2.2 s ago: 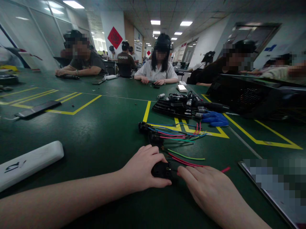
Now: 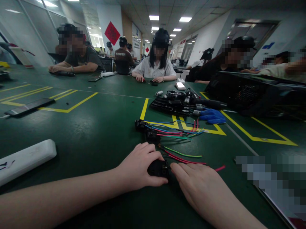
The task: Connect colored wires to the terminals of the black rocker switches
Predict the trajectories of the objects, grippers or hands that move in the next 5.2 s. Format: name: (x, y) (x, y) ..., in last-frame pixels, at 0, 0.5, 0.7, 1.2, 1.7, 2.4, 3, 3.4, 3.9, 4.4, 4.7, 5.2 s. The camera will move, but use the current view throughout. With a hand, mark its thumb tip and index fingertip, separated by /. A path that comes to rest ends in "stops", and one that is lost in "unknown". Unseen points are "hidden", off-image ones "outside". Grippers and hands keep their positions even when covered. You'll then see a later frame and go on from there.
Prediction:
red wire with metal terminal: (219, 169) (214, 168) (215, 169) (216, 169) (216, 172) (214, 170) (215, 169) (216, 169) (182, 183) (183, 182) stops
right hand: (183, 175)/(174, 177) (175, 173)/(171, 173) (177, 172)/(170, 172) (178, 172)/(170, 172) (180, 174)/(172, 178) (173, 171)/(170, 174) (177, 173)/(170, 172) (174, 171)/(170, 176) (166, 168)/(170, 179) (162, 167)/(169, 175) (163, 169)/(171, 175) (167, 165)/(175, 178)

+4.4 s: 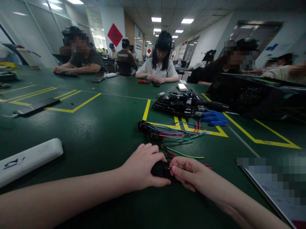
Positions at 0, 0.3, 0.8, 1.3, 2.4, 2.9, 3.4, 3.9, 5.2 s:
black rocker switch: (161, 170) (162, 170) (161, 170) (161, 170) (161, 170) (161, 171) (161, 170) (159, 169) (184, 165)
red wire with metal terminal: (186, 182) (186, 182) (187, 181) (187, 188) (185, 183) (204, 156) (179, 158) (178, 157) hidden
bunch of loose red and green wires: (184, 155) (184, 155) (184, 155) (184, 155) (184, 155) (184, 155) (184, 155) (173, 151) (219, 161)
left hand: (170, 185)/(163, 166) (169, 186)/(163, 166) (170, 185)/(164, 166) (169, 185)/(163, 166) (170, 185)/(164, 166) (170, 187)/(164, 166) (169, 186)/(165, 167) (166, 182)/(165, 164) (157, 146)/(158, 134)
right hand: (166, 166)/(172, 175) (167, 168)/(174, 174) (171, 165)/(178, 178) (165, 165)/(173, 177) (170, 163)/(175, 176) (189, 148)/(186, 165) (180, 160)/(176, 163) (176, 158)/(171, 152) (182, 174)/(169, 153)

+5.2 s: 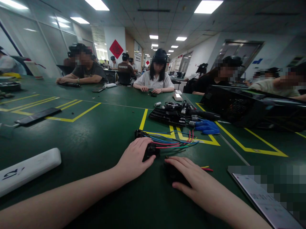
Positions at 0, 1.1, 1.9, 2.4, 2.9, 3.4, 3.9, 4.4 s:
black rocker switch: (175, 173) (180, 149) (178, 156) (186, 152) (196, 151) (206, 149) stops
black rocker switch with red and green wires: (151, 150) (160, 180) (158, 181) (158, 181) (158, 182) (158, 172) stops
bunch of loose red and green wires: (203, 169) hidden (178, 143) (178, 143) (187, 143) (198, 144) stops
left hand: (153, 155)/(153, 143) (163, 190)/(170, 172) (160, 190)/(169, 174) (159, 191)/(168, 173) (159, 190)/(168, 174) (160, 182)/(161, 168) stops
right hand: (176, 183)/(164, 162) (178, 156)/(171, 143) (176, 164)/(171, 149) (183, 158)/(178, 141) (197, 158)/(189, 141) unknown

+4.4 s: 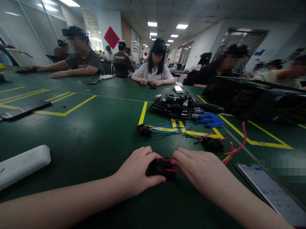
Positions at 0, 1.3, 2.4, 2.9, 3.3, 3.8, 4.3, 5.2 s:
right hand: (178, 162)/(177, 167) (178, 159)/(181, 168) (182, 157)/(187, 167) (182, 161)/(187, 171) (184, 159)/(190, 168) (183, 162)/(188, 170) (190, 160)/(189, 169) (186, 159)/(188, 166)

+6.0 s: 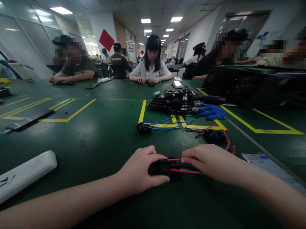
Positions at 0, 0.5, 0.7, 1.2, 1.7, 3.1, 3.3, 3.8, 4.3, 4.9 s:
right hand: (183, 156)/(188, 165) (192, 154)/(187, 163) (189, 155)/(189, 161) (188, 156)/(188, 163) (187, 158)/(192, 166) (183, 155)/(187, 163) (185, 155)/(191, 162) (186, 154)/(190, 162) (186, 157)/(191, 166) (186, 154)/(190, 162)

